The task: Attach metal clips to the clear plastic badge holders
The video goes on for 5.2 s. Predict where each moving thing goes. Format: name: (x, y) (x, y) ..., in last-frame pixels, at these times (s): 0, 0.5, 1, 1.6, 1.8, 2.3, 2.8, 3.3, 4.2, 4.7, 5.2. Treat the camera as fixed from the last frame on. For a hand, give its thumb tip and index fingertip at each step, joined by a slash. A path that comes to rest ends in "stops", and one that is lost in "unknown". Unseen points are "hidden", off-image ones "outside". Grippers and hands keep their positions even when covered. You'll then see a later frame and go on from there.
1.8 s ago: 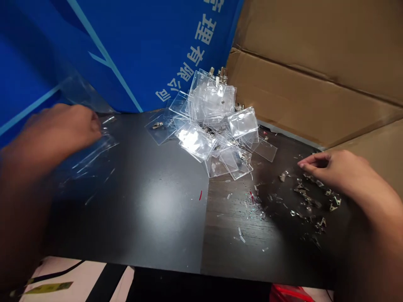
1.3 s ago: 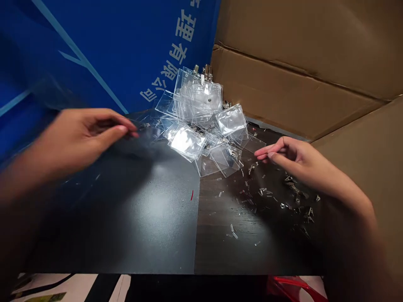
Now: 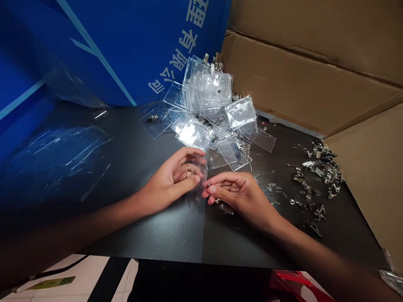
clear plastic badge holder: (196, 182) (200, 176) (198, 176) (194, 176) (194, 176) (194, 176) (196, 180) (205, 189) (197, 182) (188, 196) (202, 56)
left hand: (203, 176)/(204, 157) (207, 184)/(204, 161) (204, 184)/(206, 159) (207, 189)/(202, 162) (206, 188)/(200, 162) (201, 186)/(198, 162) (204, 188)/(202, 167) (208, 186)/(204, 171) (205, 167)/(192, 169) (192, 195)/(186, 187) (197, 47)/(191, 44)
right hand: (204, 193)/(204, 190) (199, 194)/(210, 202) (213, 190)/(195, 188) (215, 195)/(199, 169) (214, 198)/(199, 169) (215, 198)/(204, 164) (211, 196)/(205, 179) (217, 191)/(227, 202) (213, 190)/(218, 188) (211, 201)/(212, 200) (226, 166)/(225, 159)

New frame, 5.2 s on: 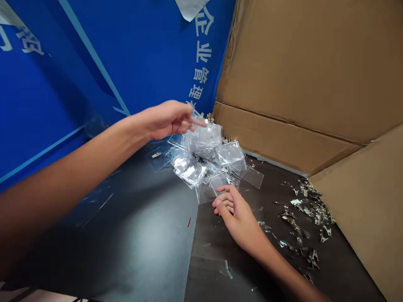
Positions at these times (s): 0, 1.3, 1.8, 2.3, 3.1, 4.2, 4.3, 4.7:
clear plastic badge holder: (198, 120) (210, 123) stops
clear plastic badge holder: hidden hidden hidden hidden (197, 195) (203, 209) stops
small metal clip: hidden hidden (289, 198) (240, 193) (213, 207) (215, 216) stops
right hand: (215, 201)/(216, 194) (294, 201)/(293, 197) (289, 193)/(296, 199) (238, 194)/(233, 192) (214, 212)/(209, 203) (211, 218)/(207, 217) (211, 219)/(205, 215) (211, 220)/(208, 210)

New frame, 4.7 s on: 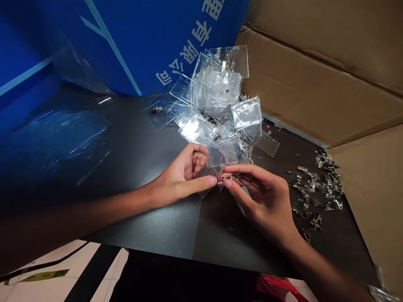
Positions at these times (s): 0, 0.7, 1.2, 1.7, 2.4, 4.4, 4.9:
clear plastic badge holder: (213, 170) (212, 163) (205, 183) (161, 109) (175, 78) (174, 96) (174, 96)
small metal clip: (226, 180) (230, 182) (229, 188) hidden hidden hidden hidden
clear plastic badge holder: hidden hidden hidden hidden hidden (70, 109) (208, 148)
small metal clip: hidden hidden hidden hidden hidden (290, 171) (273, 153)
left hand: (219, 180)/(208, 157) (216, 177)/(198, 158) (216, 178)/(201, 176) (184, 102)/(167, 102) (183, 77)/(173, 50) (51, 94)/(61, 95) (211, 163)/(209, 136)
right hand: (223, 183)/(222, 173) (221, 183)/(220, 182) (218, 188)/(235, 193) (220, 172)/(222, 162) (223, 170)/(222, 166) (291, 174)/(291, 170) (273, 150)/(261, 153)

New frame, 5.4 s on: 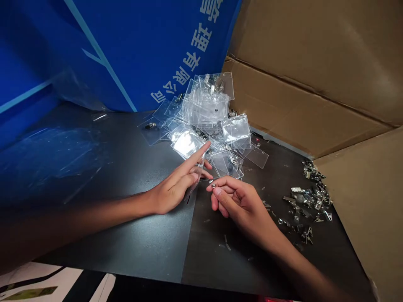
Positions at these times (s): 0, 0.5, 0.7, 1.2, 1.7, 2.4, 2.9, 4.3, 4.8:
clear plastic badge holder: (196, 174) (203, 180) (205, 181) (208, 181) (205, 179) (207, 175) (204, 183) (237, 129) (237, 128)
small metal clip: (213, 185) (214, 191) (214, 191) (218, 192) (220, 193) (218, 193) (226, 197) hidden hidden
left hand: (198, 172)/(209, 144) (207, 179)/(212, 156) (209, 183)/(215, 158) (209, 185)/(212, 160) (211, 191)/(208, 156) (209, 185)/(203, 155) (210, 192)/(206, 167) (212, 198)/(206, 198) (176, 170)/(175, 168)
right hand: (212, 188)/(207, 194) (213, 191)/(206, 199) (211, 193)/(207, 202) (212, 193)/(212, 202) (212, 198)/(208, 203) (209, 200)/(205, 200) (214, 195)/(222, 209) (241, 112)/(242, 105) (284, 195)/(287, 183)

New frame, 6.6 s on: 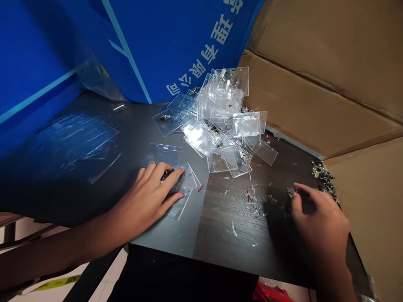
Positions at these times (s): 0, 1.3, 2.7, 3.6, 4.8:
clear plastic badge holder: (181, 183) (207, 175) (218, 177) (197, 183) (207, 184)
small metal clip: (292, 192) (234, 187) (245, 192) (231, 178) (226, 183)
left hand: (182, 192)/(184, 174) (190, 179)/(206, 163) (205, 168)/(202, 167) (211, 186)/(201, 174) (210, 182)/(202, 159)
right hand: (297, 195)/(294, 185) (227, 177)/(218, 172) (230, 183)/(224, 184) (231, 182)/(215, 167) (227, 180)/(222, 178)

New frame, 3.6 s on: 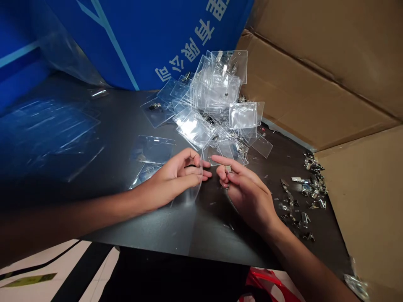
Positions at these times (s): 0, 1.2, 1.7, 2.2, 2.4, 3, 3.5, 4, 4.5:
clear plastic badge holder: (191, 179) (202, 179) (205, 177) (205, 176) (201, 176) (196, 174) (195, 183) (193, 196) (193, 190)
small metal clip: (227, 172) (223, 178) (229, 174) (224, 174) (220, 173) (222, 182) (221, 188) (218, 200) (220, 197)
left hand: (207, 181)/(196, 168) (205, 177)/(197, 152) (206, 181)/(199, 159) (206, 178)/(199, 161) (206, 176)/(196, 162) (212, 183)/(197, 155) (213, 201)/(203, 162) (211, 225)/(208, 178) (214, 212)/(203, 178)
right hand: (227, 177)/(211, 160) (224, 175)/(219, 172) (210, 190)/(219, 164) (214, 185)/(217, 167) (215, 181)/(213, 166) (211, 189)/(214, 182) (213, 201)/(211, 187) (209, 215)/(207, 201) (207, 218)/(209, 194)

